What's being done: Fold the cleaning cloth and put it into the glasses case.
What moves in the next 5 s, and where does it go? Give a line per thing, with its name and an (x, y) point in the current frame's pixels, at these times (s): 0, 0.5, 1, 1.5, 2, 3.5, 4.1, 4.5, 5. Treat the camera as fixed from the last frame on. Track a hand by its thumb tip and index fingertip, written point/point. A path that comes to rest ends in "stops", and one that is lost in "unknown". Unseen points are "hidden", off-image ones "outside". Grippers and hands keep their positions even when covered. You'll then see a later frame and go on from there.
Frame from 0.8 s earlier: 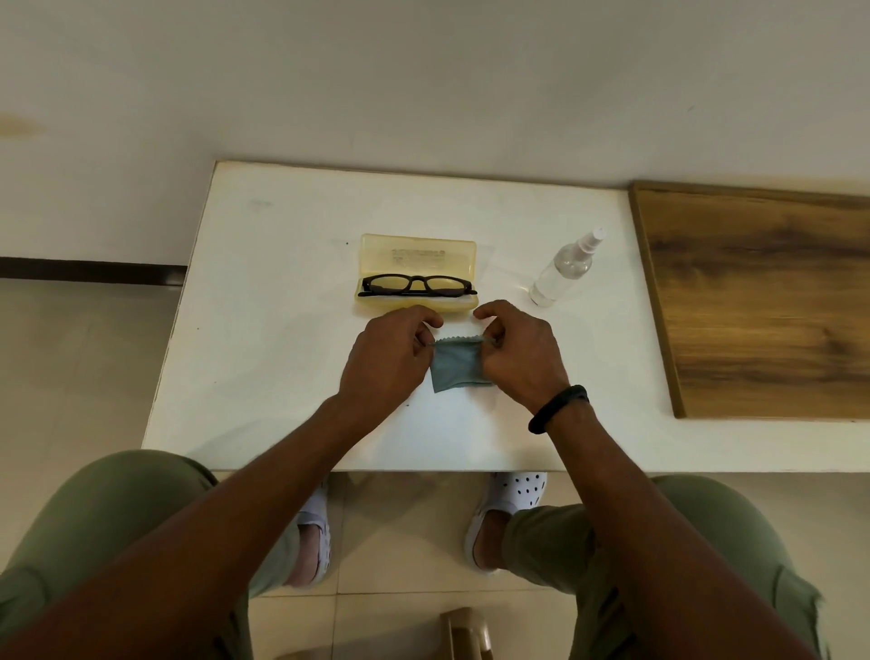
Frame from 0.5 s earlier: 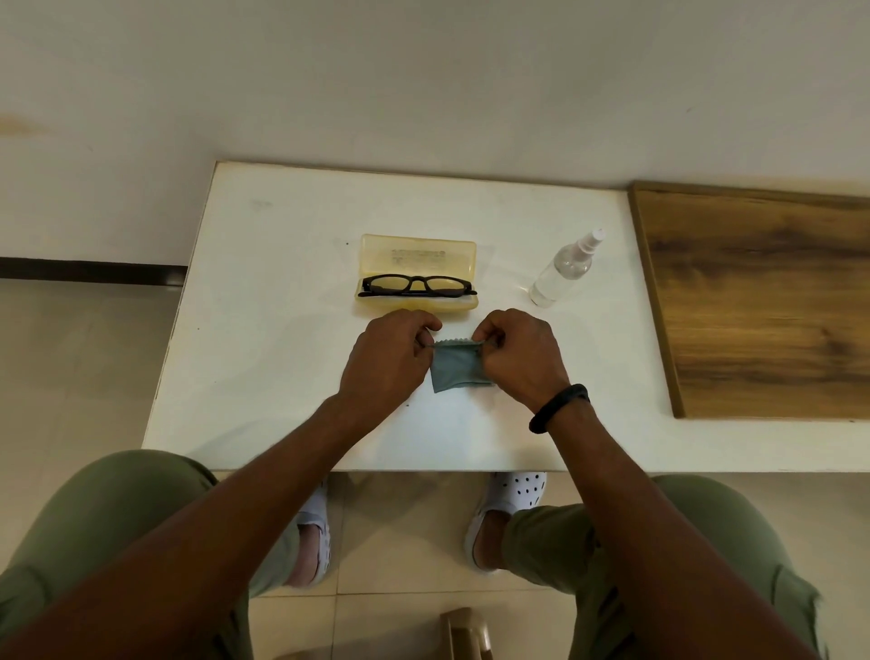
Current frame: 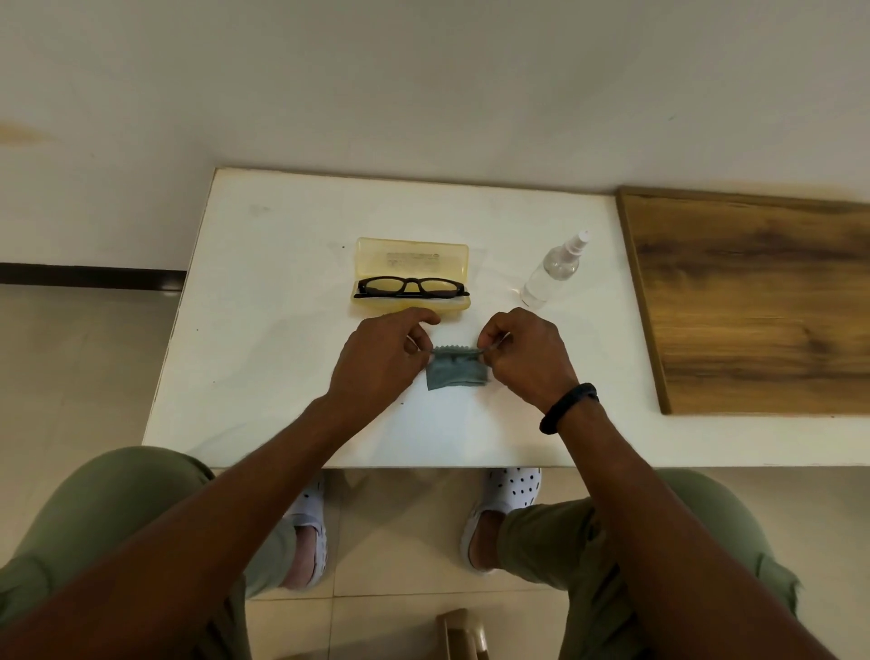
teal cleaning cloth: (457, 367) (457, 374) (460, 376) (458, 377) (451, 306) (414, 280) (411, 299) stops
left hand: (431, 347)/(437, 316) (429, 376)/(448, 339) (434, 353)/(437, 343) (438, 368)/(431, 362) (417, 293)/(414, 282) (386, 265)/(390, 255) (381, 289)/(393, 277) (380, 292)/(388, 274) (352, 321)/(327, 230)
right hand: (494, 355)/(481, 351) (497, 375)/(484, 375) (519, 347)/(500, 344) (485, 372)/(482, 368) (481, 305)/(483, 299) (440, 270)/(443, 267) (440, 290)/(446, 291) (444, 290)/(453, 297) (444, 291)/(454, 298)

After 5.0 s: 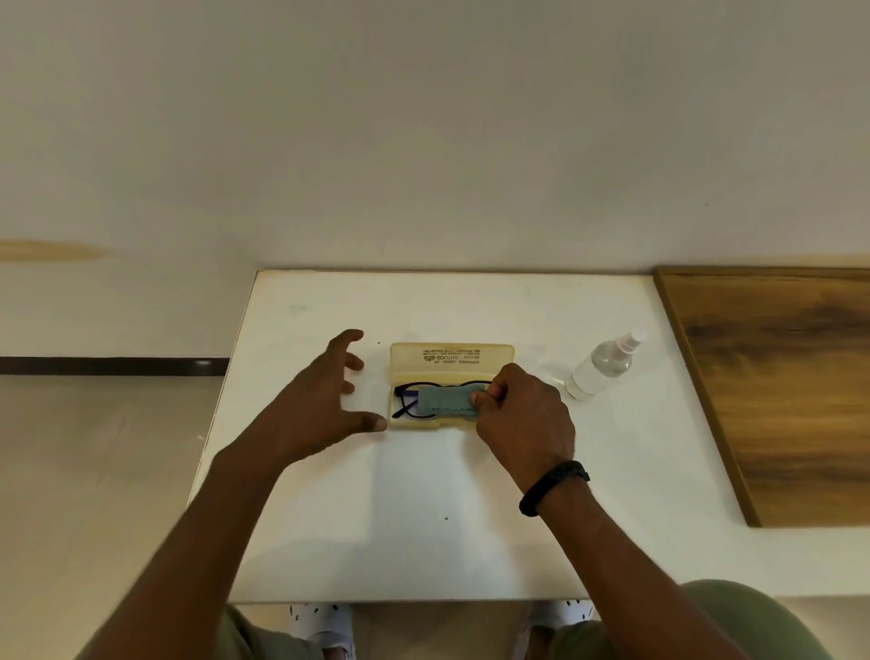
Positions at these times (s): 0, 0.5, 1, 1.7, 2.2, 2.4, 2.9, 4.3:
left hand: (390, 429)/(363, 334) (404, 439)/(401, 335) (406, 435)/(400, 338) (404, 431)/(401, 346) (403, 411)/(414, 369) (401, 411)/(413, 369) (400, 403)/(417, 367) (408, 414)/(406, 361)
right hand: (484, 391)/(495, 399) (484, 392)/(497, 400) (499, 384)/(524, 374) (504, 439)/(497, 348) (503, 409)/(491, 362) (504, 408)/(490, 362) (510, 404)/(490, 363) (585, 377)/(600, 361)

